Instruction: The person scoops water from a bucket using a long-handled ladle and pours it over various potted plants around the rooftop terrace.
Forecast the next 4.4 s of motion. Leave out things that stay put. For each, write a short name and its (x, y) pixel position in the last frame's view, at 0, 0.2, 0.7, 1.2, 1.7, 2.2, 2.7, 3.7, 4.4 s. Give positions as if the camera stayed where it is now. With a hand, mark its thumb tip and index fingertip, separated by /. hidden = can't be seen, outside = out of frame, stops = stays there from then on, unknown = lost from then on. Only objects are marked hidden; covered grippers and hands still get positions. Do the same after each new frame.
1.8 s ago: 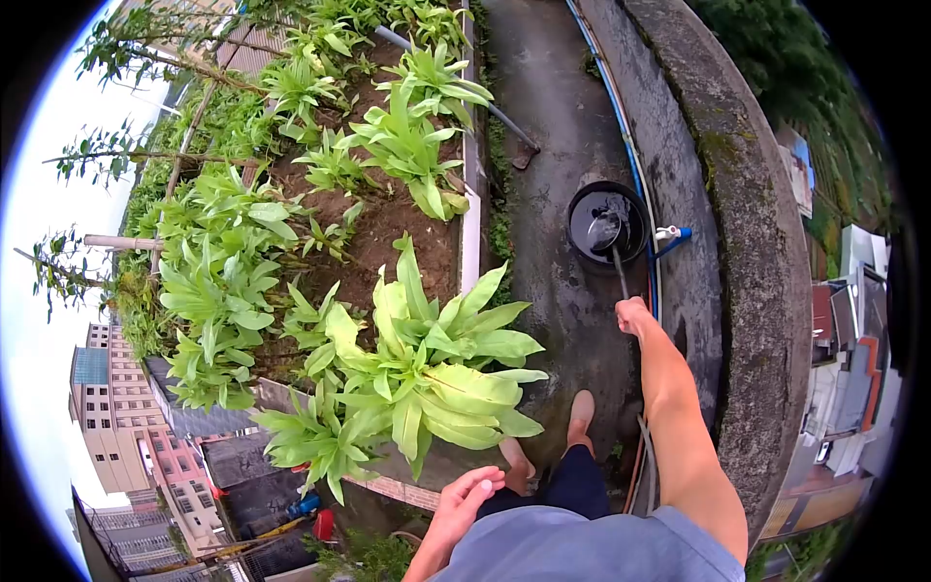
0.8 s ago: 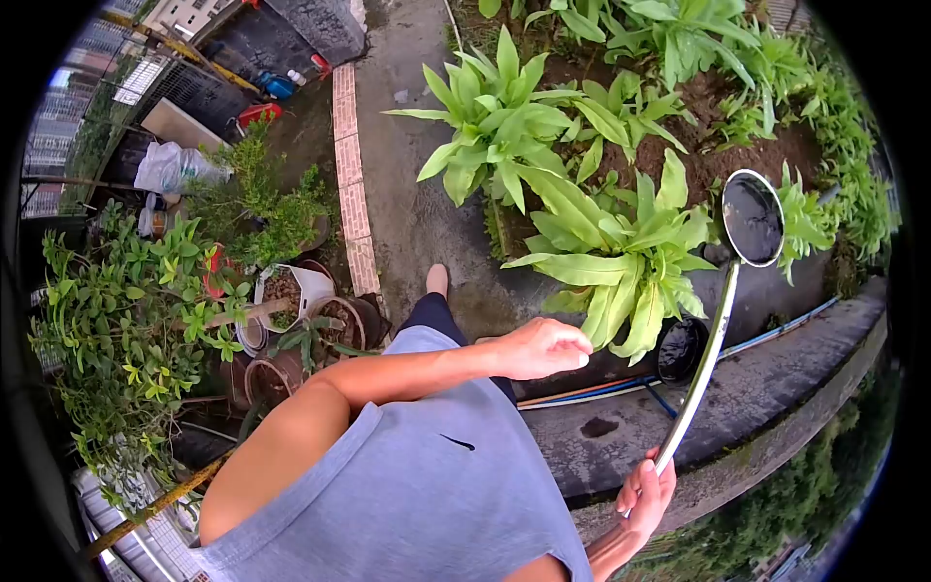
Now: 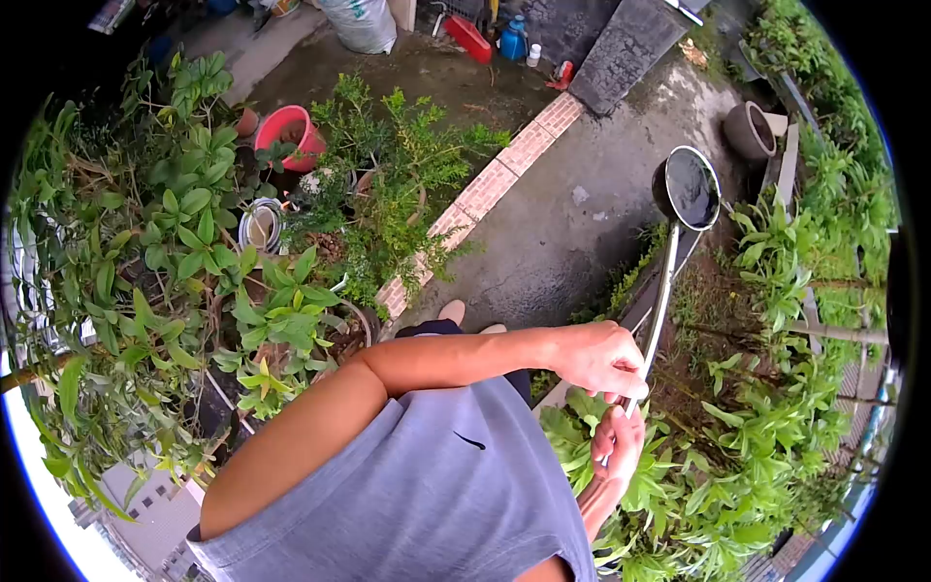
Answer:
long-handled metal ladle: (669, 262) (648, 145) (593, 6) outside outside outside outside (133, 39) (123, 77)
left hand: (640, 390)/(621, 396) (669, 258)/(655, 276) (668, 52)/(666, 65) outside outside outside outside (134, 25)/(136, 28) (115, 55)/(117, 59)
right hand: (621, 405)/(613, 404) (651, 283)/(645, 289) (667, 85)/(663, 88) outside outside outside outside (153, 15)/(154, 15) (135, 56)/(136, 55)

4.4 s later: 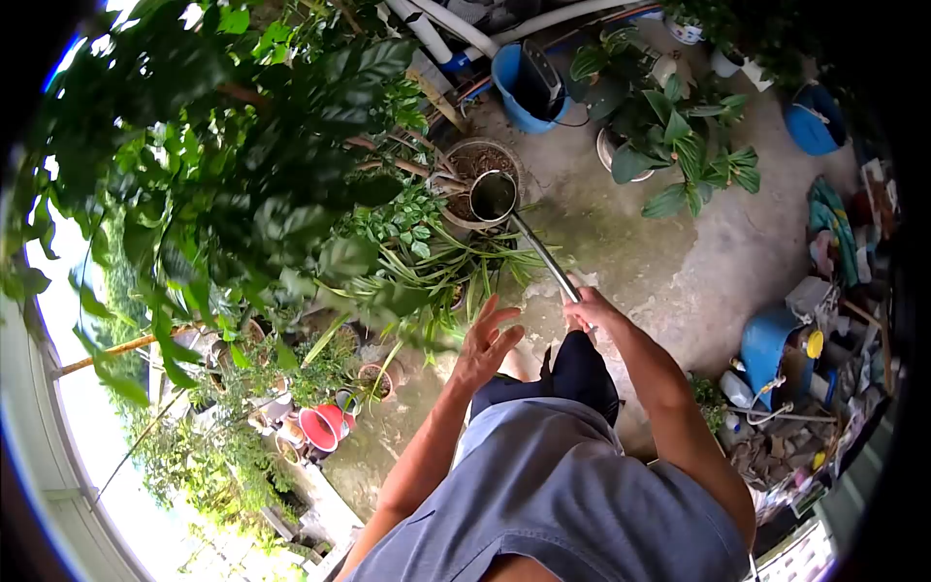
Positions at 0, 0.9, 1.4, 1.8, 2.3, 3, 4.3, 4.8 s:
long-handled metal ladle: (525, 231) (500, 146) (479, 133) (483, 126) (519, 134) (509, 194) (521, 148) (585, 274)
left hand: (520, 330)/(517, 310) (496, 257)/(495, 254) (494, 258)/(495, 257) (503, 262)/(499, 259) (517, 266)/(517, 263) (520, 308)/(520, 300) (544, 302)/(540, 296) (600, 384)/(601, 372)
right hand: (565, 308)/(571, 306) (547, 190)/(557, 190) (532, 159)/(534, 154) (526, 158)/(534, 158) (560, 172)/(564, 179) (544, 230)/(554, 237) (574, 213)/(575, 211) (602, 349)/(612, 364)

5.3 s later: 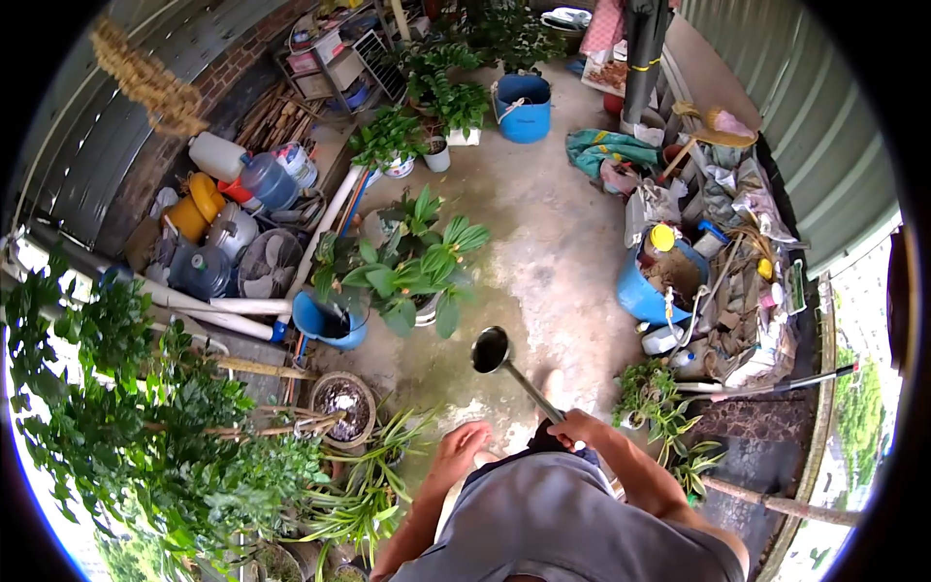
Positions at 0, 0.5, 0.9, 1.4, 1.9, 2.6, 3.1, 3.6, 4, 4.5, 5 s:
long-handled metal ladle: (519, 378) (609, 221) (570, 153) (504, 67) (469, 27) (415, 30) (419, 26) (444, 12) (439, 16) (430, 40) (438, 59)
left hand: (479, 431)/(487, 425) (621, 271)/(621, 274) (594, 181)/(595, 185) (519, 67)/(522, 73) (492, 29)/(496, 33) (440, 14)/(443, 17) (441, 13)/(442, 18) (460, 7)/(463, 12) (467, 8)/(468, 12) (455, 15)/(458, 20) (451, 23)/(453, 30)
right hand: (547, 429)/(561, 439) (641, 297)/(637, 302) (604, 202)/(606, 210) (545, 87)/(546, 93) (508, 33)/(510, 38) (455, 20)/(457, 26) (457, 18)/(458, 25) (471, 14)/(475, 18) (474, 21)/(473, 25) (469, 35)/(474, 38) (475, 47)/(480, 52)

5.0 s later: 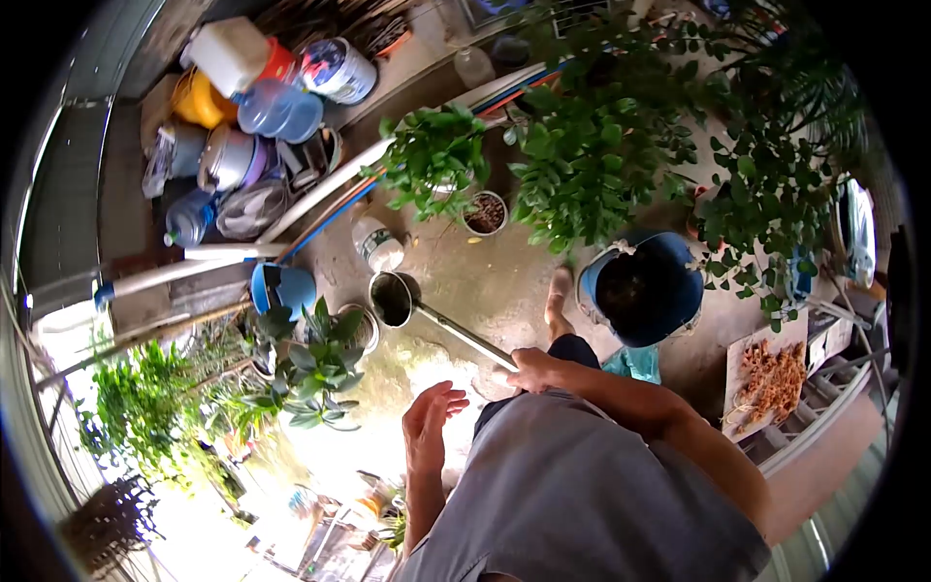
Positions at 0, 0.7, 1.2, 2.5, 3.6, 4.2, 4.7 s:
long-handled metal ladle: (435, 316) (384, 384) (407, 233) (468, 168) (395, 338) (360, 498) (337, 526)
left hand: (439, 397)/(448, 386) (359, 455)/(371, 442) (430, 258)/(440, 262) (513, 147)/(520, 168) (400, 400)/(411, 386) (370, 524)/(375, 510) (345, 540)/(347, 530)
right hand: (507, 382)/(522, 374) (459, 448)/(473, 441) (488, 293)/(495, 284) (528, 243)/(522, 236) (485, 380)/(492, 363) (424, 507)/(430, 495) (365, 527)/(365, 520)

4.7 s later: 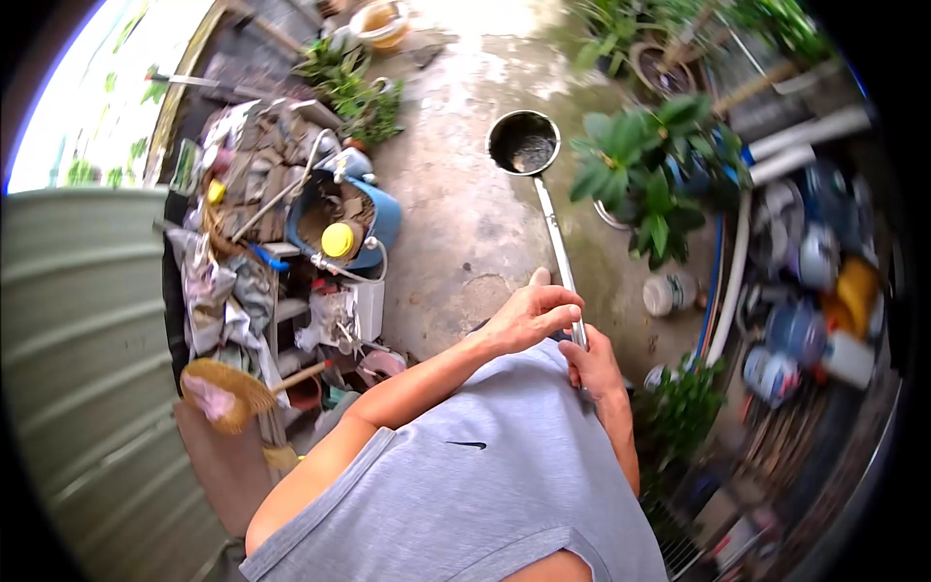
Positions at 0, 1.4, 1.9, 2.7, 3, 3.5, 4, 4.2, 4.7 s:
long-handled metal ladle: (545, 205) outside outside hidden hidden hidden hidden hidden hidden
left hand: (574, 310)/(577, 307) outside outside unknown
right hand: (563, 343)/(565, 335) outside outside unknown

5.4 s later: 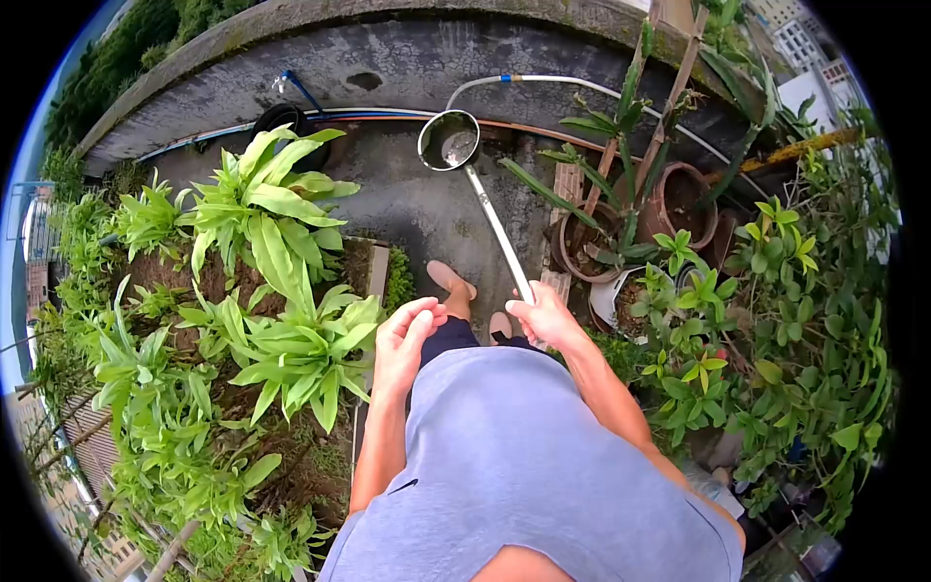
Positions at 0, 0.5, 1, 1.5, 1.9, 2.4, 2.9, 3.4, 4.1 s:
long-handled metal ladle: (480, 192) (330, 89) (343, 33) (375, 8) (376, 7) (375, 7) (392, 1) (350, 2) (302, 30)
left hand: (427, 312)/(436, 301) (276, 140)/(290, 135) (322, 42)/(330, 50) outside outside outside outside outside (283, 34)/(292, 41)
right hand: (511, 304)/(521, 304) (368, 139)/(379, 140) (380, 53)/(390, 57) (415, 14)/(413, 21) (414, 10)/(412, 18) (412, 8)/(409, 17) (419, 4)/(418, 11) (394, 4)/(402, 5) (336, 35)/(345, 35)

